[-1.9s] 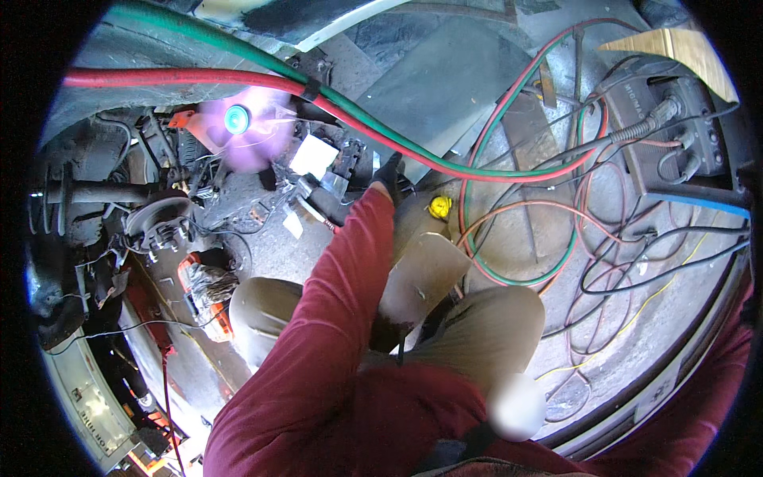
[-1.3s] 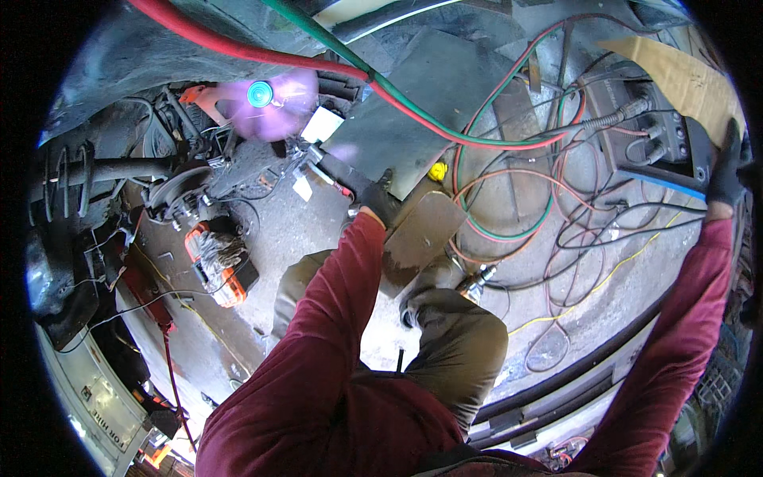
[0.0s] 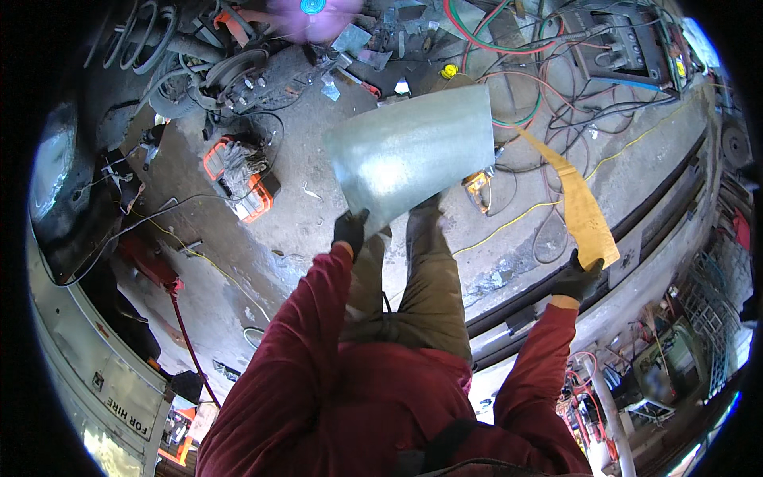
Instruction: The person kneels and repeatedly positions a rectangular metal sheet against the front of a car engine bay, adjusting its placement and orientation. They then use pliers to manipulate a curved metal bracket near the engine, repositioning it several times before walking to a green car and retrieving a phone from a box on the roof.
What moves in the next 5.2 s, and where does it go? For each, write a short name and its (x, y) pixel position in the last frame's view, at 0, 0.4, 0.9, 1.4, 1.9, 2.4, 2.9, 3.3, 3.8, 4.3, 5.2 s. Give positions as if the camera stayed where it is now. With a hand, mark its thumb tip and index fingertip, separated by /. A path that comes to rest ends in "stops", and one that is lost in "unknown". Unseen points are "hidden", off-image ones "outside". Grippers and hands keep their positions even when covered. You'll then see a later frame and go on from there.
rectangular galvanized metal sheet: (411, 149) (407, 129) (428, 107) (429, 92) (430, 105) (428, 109) stops
curved tapered cardboard template: (579, 203) (525, 145) (448, 128) (444, 119) (437, 121) (436, 129) stops
left hand: (367, 211)/(366, 210) (342, 159)/(333, 152) (340, 121)/(338, 118) (324, 95)/(323, 88) (320, 91)/(321, 87) (316, 89)/(318, 91) (317, 87)/(320, 87) (321, 92)/(322, 92) (317, 88)/(320, 82) (318, 96)/(320, 91) (316, 98)/(317, 92)
right hand: (604, 259)/(599, 249) (576, 212)/(573, 200) (497, 145)/(500, 145) (509, 152)/(518, 152) (480, 153)/(501, 153) (478, 162)/(492, 163) (479, 161)/(489, 165) (480, 163)/(490, 167) stops

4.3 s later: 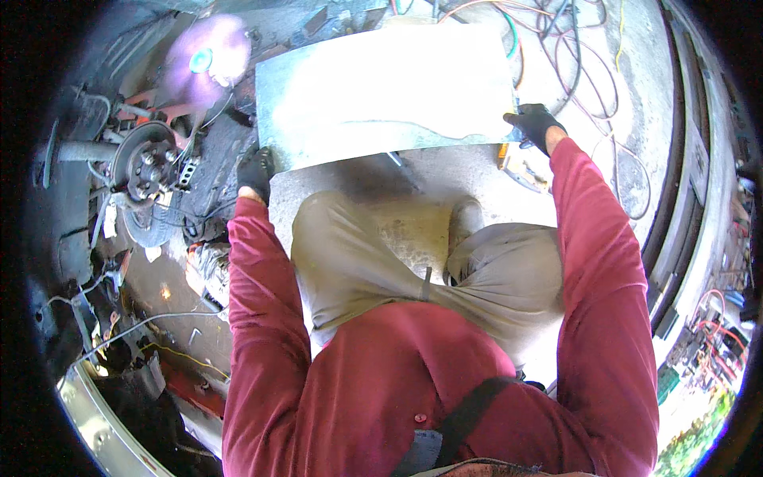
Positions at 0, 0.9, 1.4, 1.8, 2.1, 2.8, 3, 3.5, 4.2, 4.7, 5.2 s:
left hand: (266, 156)/(267, 150) (265, 159)/(265, 153) (262, 155)/(261, 144) (261, 153)/(264, 144) (260, 152)/(264, 144) (265, 155)/(270, 149) (267, 165)/(271, 152) (263, 155)/(267, 147) (369, 136)/(346, 106) (434, 156)/(433, 119) (425, 135)/(432, 112)

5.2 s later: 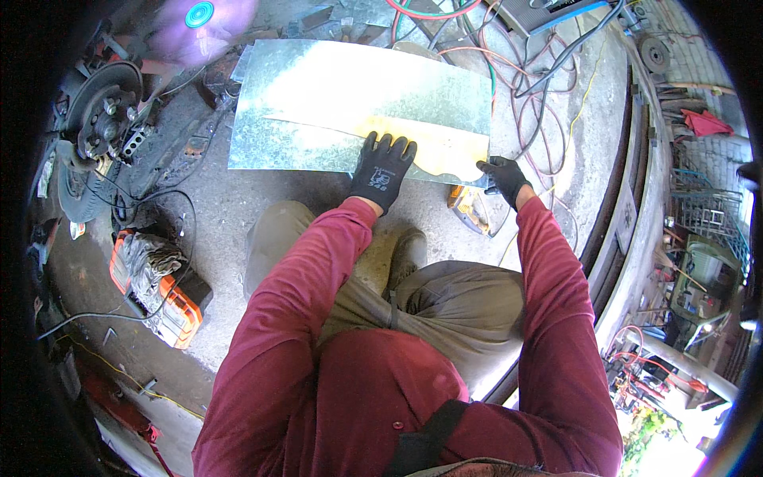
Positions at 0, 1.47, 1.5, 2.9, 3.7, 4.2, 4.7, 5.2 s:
rectangular galvanized metal sheet: (361, 107) (364, 113) (364, 113) (388, 133) (395, 142) stops
curved tapered cardboard template: (405, 140) (405, 151) (406, 152) (565, 98) (443, 103) (451, 112) (417, 107) (410, 110)
left hand: (398, 164)/(411, 144) (365, 168)/(375, 148) (359, 170)/(369, 150) (391, 60)/(380, 56) (330, 104)/(314, 82) (411, 87)/(417, 95) (350, 63)/(350, 70) (332, 83)/(333, 88)
right hand: (478, 164)/(478, 167) (466, 194)/(463, 161) (466, 196)/(463, 163) (594, 149)/(590, 142) (492, 133)/(492, 119) (502, 148)/(495, 136) (482, 129)/(485, 113) (476, 145)/(477, 150)

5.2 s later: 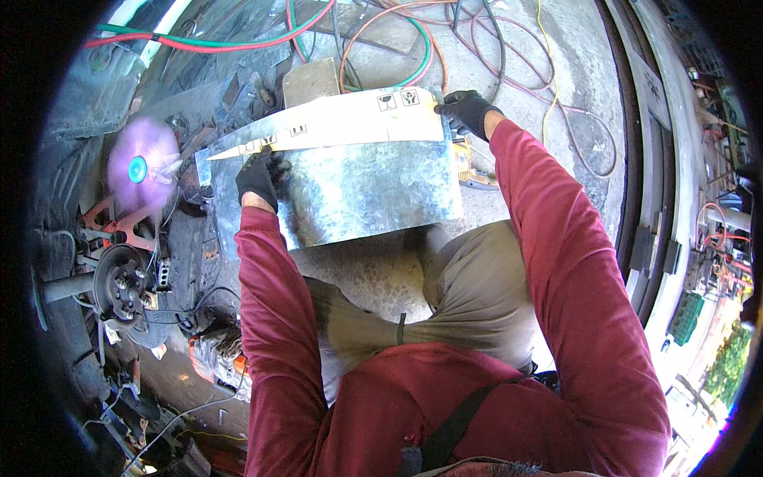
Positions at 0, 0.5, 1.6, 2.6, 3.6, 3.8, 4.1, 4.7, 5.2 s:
curved tapered cardboard template: (346, 122) (338, 122) (343, 129) (343, 131) (339, 134) (334, 131) (333, 131) (332, 123) (332, 123)
left hand: (265, 147)/(270, 149) (274, 151)/(278, 153) (257, 145)/(243, 142) (369, 155)/(324, 128) (369, 162)/(327, 137) (371, 162)/(329, 136) (374, 159)/(331, 134) stops
right hand: (432, 110)/(440, 111) (439, 114)/(447, 110) (425, 128)/(433, 136) (422, 137)/(427, 145) (424, 146)/(434, 151) (426, 145)/(436, 151) (430, 141)/(437, 147) stops

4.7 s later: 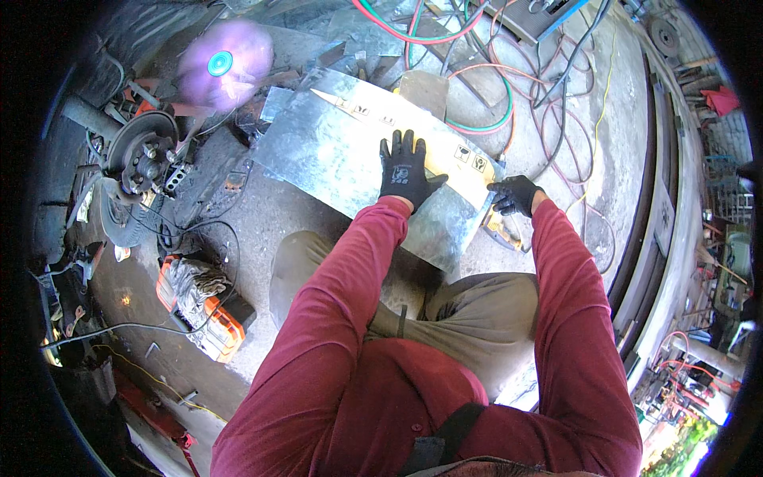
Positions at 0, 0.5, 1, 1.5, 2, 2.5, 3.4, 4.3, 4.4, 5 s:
right hand: (491, 184)/(489, 191) (491, 186)/(491, 192) (494, 183)/(492, 185) (488, 178)/(499, 170) (465, 177)/(481, 149) (466, 174)/(480, 144) (457, 195)/(462, 151) (469, 187)/(463, 159) (466, 190)/(460, 162) (488, 172)/(502, 146)

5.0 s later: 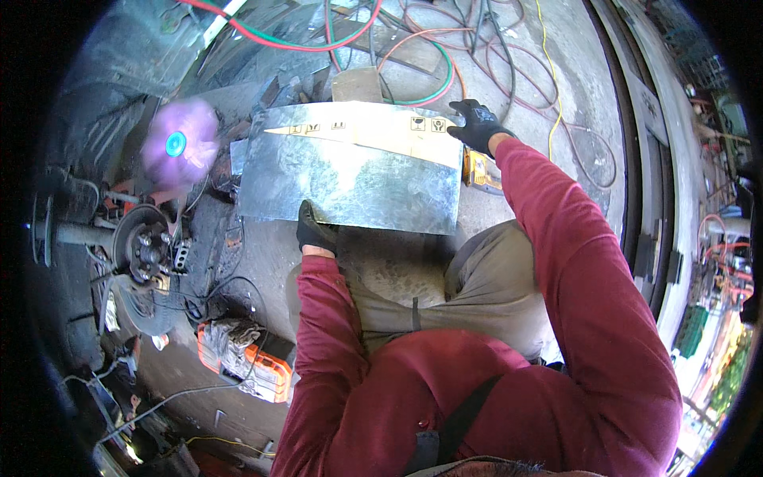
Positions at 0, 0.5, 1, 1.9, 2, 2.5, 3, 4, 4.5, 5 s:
rectangular galvanized metal sheet: (354, 167) (345, 167) (348, 168) (348, 168) (347, 168) (297, 180) (330, 119) (344, 140) (357, 139) (366, 140)
curved tapered cardboard template: (379, 126) (365, 124) (369, 126) (368, 125) (367, 125) (355, 63) (301, 186) (311, 73) (386, 136) (392, 139)
left hand: (304, 204)/(316, 193) (307, 203)/(317, 193) (311, 204)/(319, 195) (311, 201)/(319, 192) (308, 200)/(317, 193) (313, 184)/(330, 173) (275, 132)/(312, 117) (290, 218)/(298, 212) (283, 214)/(290, 212) (279, 204)/(253, 206)
right hand: (448, 132)/(452, 103) (433, 168)/(418, 123) (435, 169)/(418, 122) (436, 167)/(421, 123) (436, 162)/(422, 124) (462, 95)/(446, 90) (400, 108)/(397, 94) (369, 57)/(370, 42) (441, 121)/(439, 109) (467, 120)/(475, 119)

